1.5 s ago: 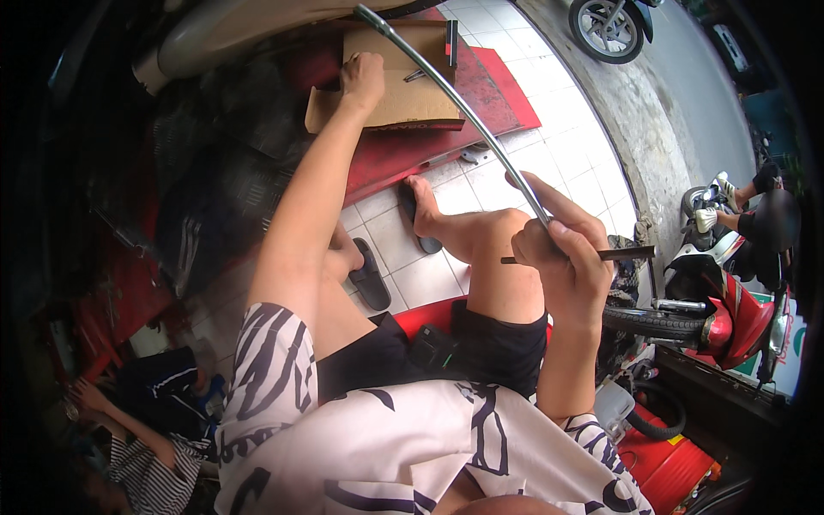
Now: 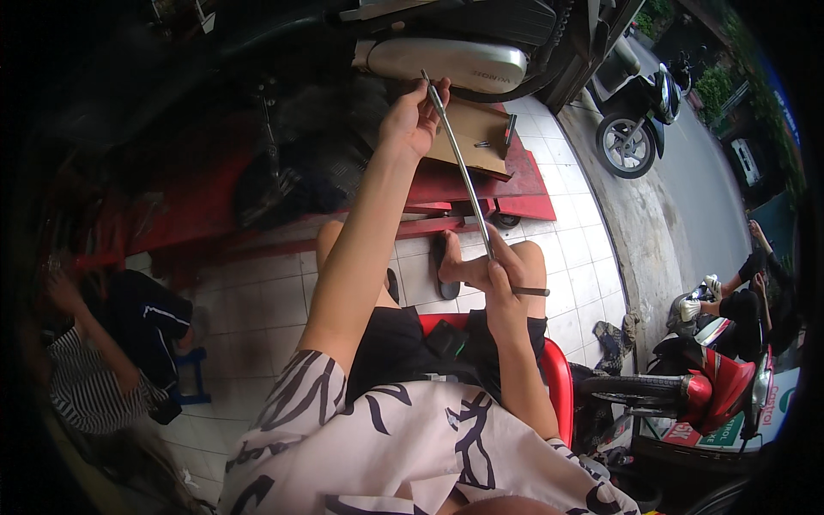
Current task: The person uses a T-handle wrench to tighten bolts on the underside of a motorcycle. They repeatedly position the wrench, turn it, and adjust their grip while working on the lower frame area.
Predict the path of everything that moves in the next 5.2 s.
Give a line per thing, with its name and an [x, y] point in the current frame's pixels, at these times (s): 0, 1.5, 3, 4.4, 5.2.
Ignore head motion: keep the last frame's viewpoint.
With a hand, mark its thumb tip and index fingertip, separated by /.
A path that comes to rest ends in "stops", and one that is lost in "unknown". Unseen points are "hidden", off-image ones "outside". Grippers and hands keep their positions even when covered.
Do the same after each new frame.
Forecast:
metal T-handle wrench: [469, 184] [460, 108] [424, 100] [404, 94] [436, 93]
left hand: [421, 79]/[429, 79] [428, 39]/[433, 40] [415, 75]/[435, 74] [419, 140]/[361, 112] [480, 200]/[451, 141]
right hand: [493, 261]/[489, 220] [472, 147]/[468, 117] [429, 139]/[420, 117] [399, 102]/[398, 125] [437, 84]/[426, 95]

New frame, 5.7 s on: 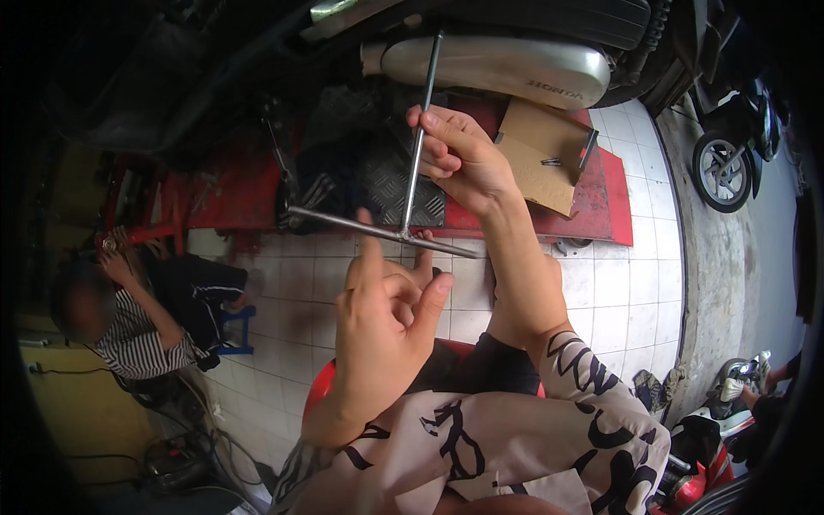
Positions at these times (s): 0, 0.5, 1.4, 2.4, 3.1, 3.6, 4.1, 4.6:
metal T-handle wrench: [418, 144] [419, 138] [422, 140] [433, 140] [458, 133] [433, 137] [498, 196] [606, 217]
left hand: [449, 280]/[406, 210] [434, 229]/[442, 200] [474, 284]/[434, 193] [478, 284]/[456, 200] [473, 241]/[409, 165] [451, 208]/[425, 180] [518, 278]/[512, 264] [545, 162]/[545, 158]
right hand: [432, 112]/[416, 123] [430, 129]/[417, 148] [442, 112]/[425, 121] [451, 97]/[428, 97] [469, 90]/[438, 87] [447, 98]/[417, 101] [498, 160]/[465, 172] [610, 211]/[594, 187]

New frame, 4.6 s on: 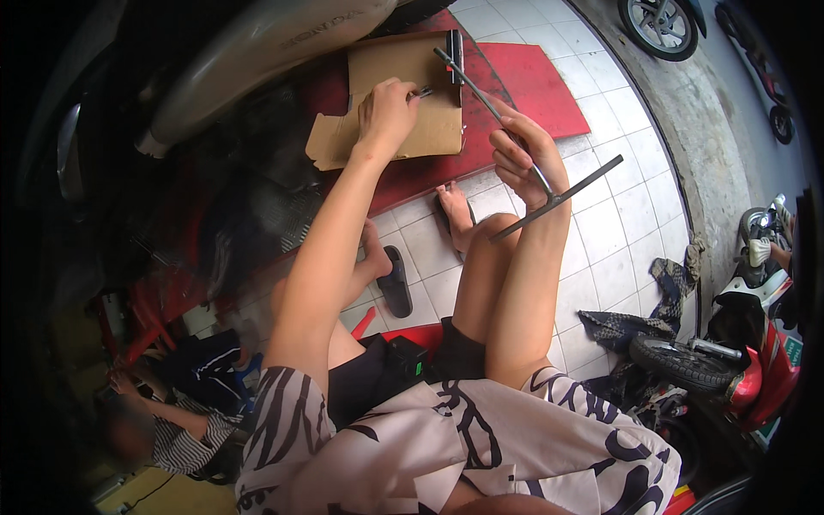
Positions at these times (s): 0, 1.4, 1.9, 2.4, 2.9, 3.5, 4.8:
metal T-handle wrench: [507, 129] [461, 145] [431, 152] [286, 196] [234, 185] [232, 200] [152, 274]
small steel bolt: [421, 94] [343, 83] [313, 107] [168, 132] hidden hidden hidden
left hand: [414, 97]/[413, 91] [337, 86]/[343, 78] [315, 105]/[323, 100] [179, 138]/[169, 128] [161, 116]/[168, 107] [158, 125]/[165, 113] [236, 332]/[203, 319]
right hand: [506, 119]/[475, 98] [474, 154]/[437, 130] [457, 166]/[419, 143] [308, 214]/[275, 178] [205, 209]/[195, 168] [186, 205]/[177, 172] [146, 263]/[152, 281]

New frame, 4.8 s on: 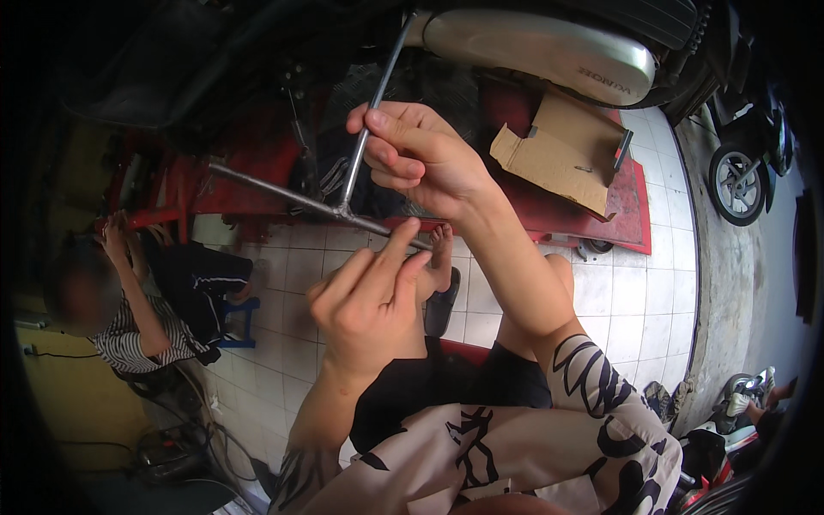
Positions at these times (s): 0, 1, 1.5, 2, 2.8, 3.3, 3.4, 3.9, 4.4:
metal T-handle wrench: [367, 126] [400, 117] [408, 107] [411, 108] [417, 105] [416, 99] [413, 105] [393, 118] [390, 118]
left hand: [411, 254]/[394, 216] [413, 252]/[448, 205] [419, 252]/[401, 181] [442, 245]/[422, 166] [402, 232]/[388, 183] [460, 231]/[428, 156] [474, 246]/[460, 185] [391, 187]/[385, 131] [422, 222]/[425, 180]
right hand: [374, 111]/[354, 133] [407, 108]/[385, 129] [416, 94]/[393, 110] [423, 78]/[396, 91] [434, 67]/[403, 75] [431, 67]/[402, 67] [428, 65]/[400, 66] [407, 78]/[389, 98] [399, 87]/[385, 110]

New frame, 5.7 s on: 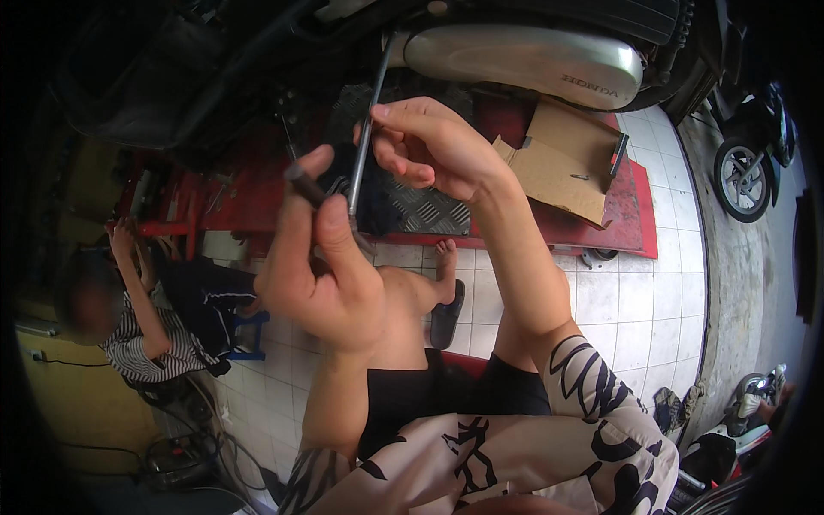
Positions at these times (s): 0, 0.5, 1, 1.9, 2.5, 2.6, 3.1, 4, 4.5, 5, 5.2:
metal T-handle wrench: [366, 134] [363, 136] [375, 133] [400, 124] [451, 163] [501, 173] [617, 219] [567, 222] [551, 211] [544, 224] [584, 222]
small steel bolt: [581, 176] [581, 176] [581, 176] [581, 176] [581, 176] [581, 176] [579, 174] [490, 148] [472, 125] [544, 113] [600, 122]
left hand: [347, 198]/[343, 164] [385, 234]/[347, 181] [380, 235]/[339, 173] [427, 238]/[389, 169] [439, 262]/[489, 240] [511, 274]/[546, 262] [577, 175]/[576, 164] [493, 153]/[497, 146] [472, 136]/[476, 134] [539, 120]/[539, 127] [592, 128]/[590, 134]
right hand: [378, 105]/[366, 140] [368, 116]/[360, 133] [390, 93]/[374, 107] [413, 80]/[391, 91] [445, 119]/[437, 139] [494, 144]/[488, 163] [620, 222]/[615, 200] [576, 227]/[549, 202] [562, 223]/[535, 197] [549, 224]/[544, 190] [585, 223]/[587, 189]

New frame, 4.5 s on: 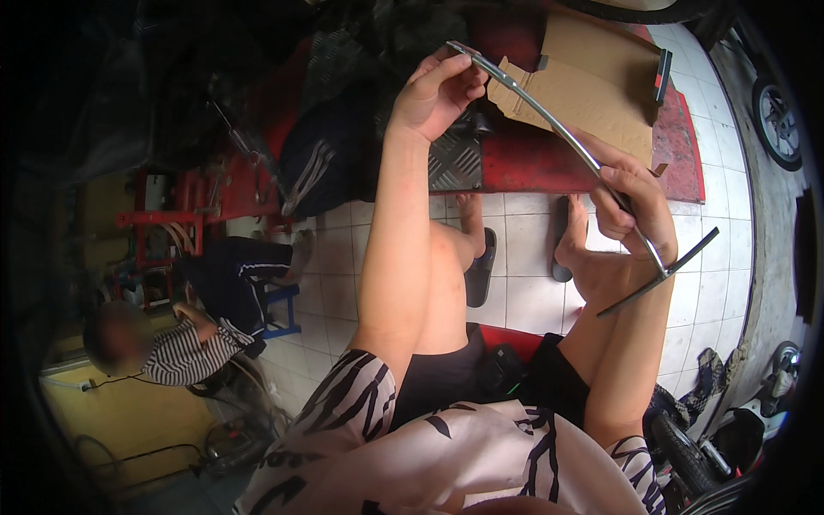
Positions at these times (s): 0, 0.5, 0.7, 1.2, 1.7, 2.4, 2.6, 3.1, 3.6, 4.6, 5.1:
metal T-handle wrench: [587, 157] [579, 175] [633, 170] [651, 149] [652, 142] [661, 161] [699, 158] [701, 156] [708, 163] [706, 170] [696, 147]
small steel bolt: [456, 46] [558, 18] [639, 32] [644, 18] hidden hidden hidden hidden hidden hidden hidden
left hand: [462, 61]/[468, 58] [553, 30]/[555, 40] [628, 40]/[626, 48] [621, 17]/[623, 27] [643, 60]/[651, 66] [649, 67]/[654, 73] [666, 68]/[670, 73] [709, 178]/[717, 183] [702, 151]/[712, 164] [697, 132]/[708, 144] [689, 126]/[701, 136]
right hand: [605, 175]/[563, 136] [586, 176]/[575, 126] [635, 173]/[634, 123] [654, 156]/[647, 104] [671, 120]/[649, 76] [739, 294]/[731, 255] [701, 266]/[707, 248] [744, 317]/[745, 295] [673, 318]/[693, 250] [678, 314]/[701, 253] [652, 319]/[685, 235]

